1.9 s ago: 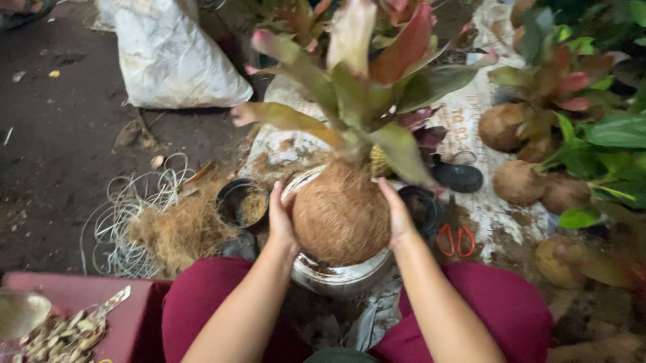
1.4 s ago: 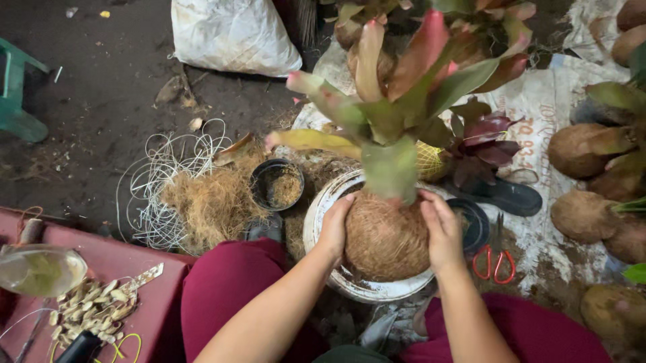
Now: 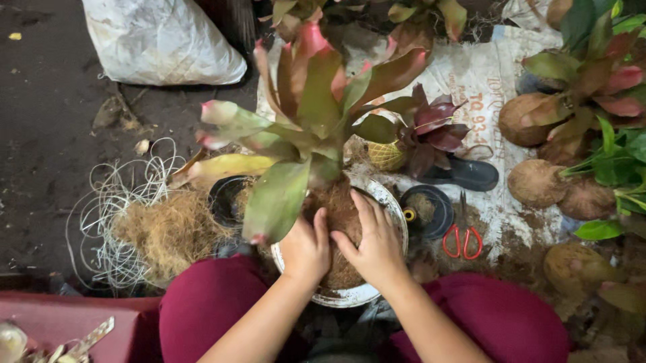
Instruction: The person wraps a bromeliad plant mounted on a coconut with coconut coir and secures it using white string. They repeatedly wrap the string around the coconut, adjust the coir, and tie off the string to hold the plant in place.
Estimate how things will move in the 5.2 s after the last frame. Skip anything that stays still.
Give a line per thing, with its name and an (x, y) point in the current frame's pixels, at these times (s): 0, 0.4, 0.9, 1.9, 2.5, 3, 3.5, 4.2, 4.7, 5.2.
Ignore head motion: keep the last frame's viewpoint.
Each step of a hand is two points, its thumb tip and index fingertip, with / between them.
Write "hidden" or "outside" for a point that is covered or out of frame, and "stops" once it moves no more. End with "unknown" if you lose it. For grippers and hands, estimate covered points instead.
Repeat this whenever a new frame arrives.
bromeliad with coir-wrapped ball: (336, 222) (333, 225) (339, 234) (323, 233) (319, 228) (336, 228) (331, 236) (324, 237) (327, 239) (324, 233)
left hand: (322, 213)/(307, 201) (304, 211)/(302, 200) (313, 222)/(305, 222) (322, 208)/(317, 193) (326, 205)/(317, 190) (322, 208)/(316, 191) (309, 212)/(303, 193) (317, 211)/(308, 192) (317, 211)/(315, 194) (309, 204)/(311, 190)
right hand: (336, 235)/(357, 190) (324, 257)/(355, 192) (375, 199)/(365, 187) (337, 217)/(353, 188) (301, 229)/(334, 177) (390, 183)/(382, 176) (371, 206)/(362, 201) (343, 236)/(345, 203) (361, 225)/(349, 192) (368, 206)/(355, 190)

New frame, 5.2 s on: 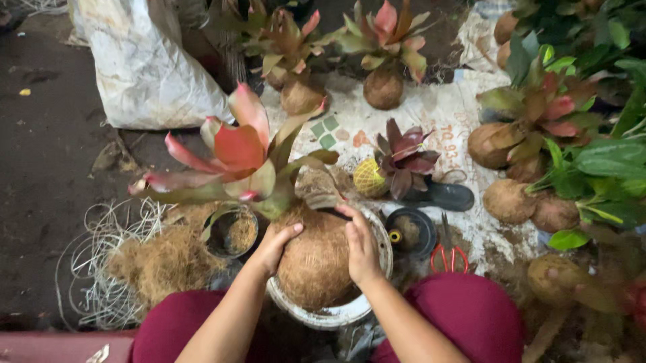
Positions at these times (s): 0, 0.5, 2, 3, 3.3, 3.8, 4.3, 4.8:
left hand: (299, 227)/(301, 215) (301, 226)/(296, 214) (295, 228)/(291, 209) (288, 226)/(287, 215) (298, 222)/(294, 209) (302, 229)/(298, 211) (303, 226)/(300, 207) (301, 225)/(304, 216)
right hand: (351, 225)/(340, 211) (363, 213)/(339, 213) (325, 216)/(323, 198) (353, 220)/(335, 214) (361, 240)/(353, 221) (334, 235)/(343, 209) (312, 269)/(335, 214) (375, 211)/(351, 209)

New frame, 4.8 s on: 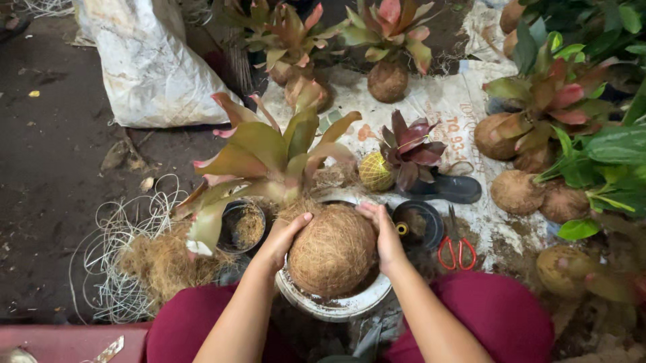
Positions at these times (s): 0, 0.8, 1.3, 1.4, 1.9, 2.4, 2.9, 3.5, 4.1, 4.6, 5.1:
left hand: (309, 215)/(311, 206) (307, 216)/(289, 186) (274, 203)/(280, 185) (309, 222)/(293, 197) (312, 217)/(293, 176) (313, 218)/(305, 199) (309, 226)/(297, 202) (300, 211)/(304, 204) (302, 212)/(303, 198) (301, 215)/(301, 201) (289, 223)/(287, 210)
right hand: (383, 202)/(359, 200) (348, 218)/(346, 197) (322, 238)/(333, 195) (320, 237)/(337, 191) (386, 201)/(365, 184) (378, 202)/(358, 196) (373, 206)/(346, 212) (346, 225)/(349, 198) (323, 225)/(330, 189) (364, 202)/(345, 191) (352, 215)/(345, 204)

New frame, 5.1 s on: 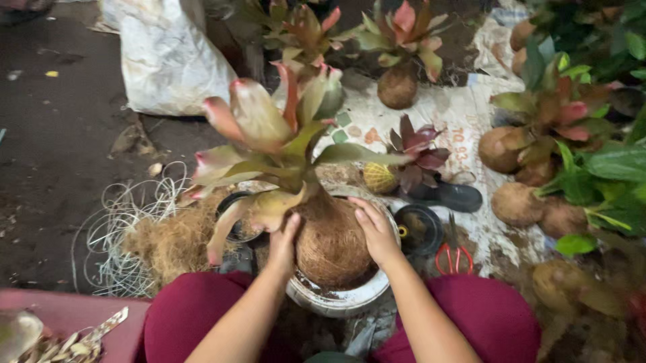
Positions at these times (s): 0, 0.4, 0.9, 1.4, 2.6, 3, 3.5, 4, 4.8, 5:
bromeliad with coir-wrapped ball: (332, 238) (341, 233) (342, 236) (346, 228) (351, 236) (356, 241) (348, 233) (342, 215) (341, 226) (342, 226)
left hand: (295, 216)/(293, 205) (295, 227)/(309, 218) (283, 218)/(312, 211) (293, 201)/(318, 199) (303, 209)/(323, 208) (296, 216)/(325, 208) (274, 215)/(311, 200) (289, 203)/(311, 199) (296, 200)/(317, 195) (307, 202)/(317, 198)
right hand: (357, 211)/(350, 200) (372, 200)/(358, 198) (380, 208)/(355, 214) (392, 203)/(359, 205) (384, 203)/(368, 198) (394, 203)/(376, 198) (393, 205)/(370, 200) (390, 197)/(373, 184) (386, 201)/(365, 200) (386, 200)/(362, 202)

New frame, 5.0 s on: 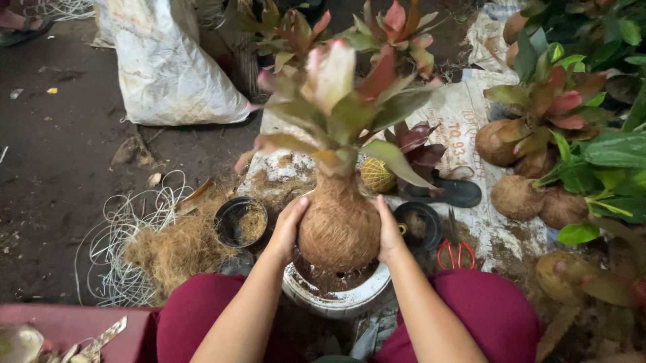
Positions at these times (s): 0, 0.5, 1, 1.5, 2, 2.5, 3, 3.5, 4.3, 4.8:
bromeliad with coir-wrapped ball: (338, 224) (321, 242) (331, 225) (329, 224) (333, 224) (338, 227) (339, 222) (340, 218) (355, 213) (326, 232)
left hand: (302, 201)/(313, 197) (310, 204)/(310, 201) (315, 192)/(314, 195) (308, 189)/(312, 192) (323, 200)/(310, 201) (323, 208)/(320, 198) (332, 228)/(320, 206) (339, 222)/(321, 198) (315, 200)/(325, 195) (311, 207)/(310, 196)
right hand: (382, 197)/(357, 200) (313, 258)/(361, 212) (337, 232)/(363, 193) (335, 227)/(361, 193) (333, 222)/(357, 195) (328, 222)/(357, 183) (335, 237)/(359, 190) (326, 254)/(346, 211) (395, 194)/(385, 189) (365, 214)/(361, 204)

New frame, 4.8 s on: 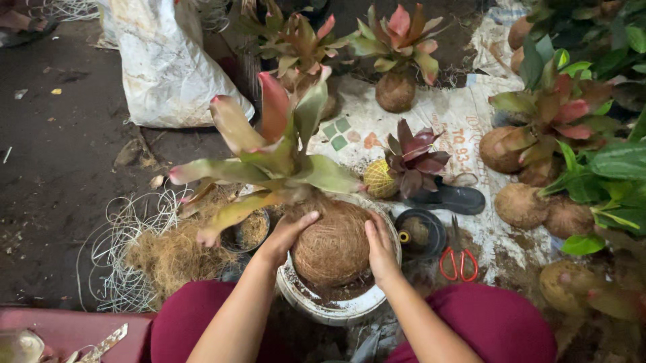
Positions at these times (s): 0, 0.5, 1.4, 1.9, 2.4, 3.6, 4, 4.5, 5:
bromeliad with coir-wrapped ball: (329, 240) (330, 233) (308, 227) (313, 230) (315, 227) (304, 217) (306, 224) (314, 233) (333, 259)
left hand: (314, 214)/(314, 203) (293, 203)/(315, 208) (265, 203)/(294, 202) (273, 207)/(297, 208) (274, 204)/(300, 204) (256, 199)/(287, 193) (259, 203)/(289, 200) (269, 208)/(298, 208) (302, 229)/(321, 233)
right hand: (369, 222)/(365, 211) (407, 206)/(384, 194) (453, 244)/(437, 256) (414, 250)/(415, 256) (455, 261)/(466, 279) (411, 279)/(414, 275) (418, 273)/(421, 242) (367, 270)/(367, 277) (454, 184)/(439, 183)

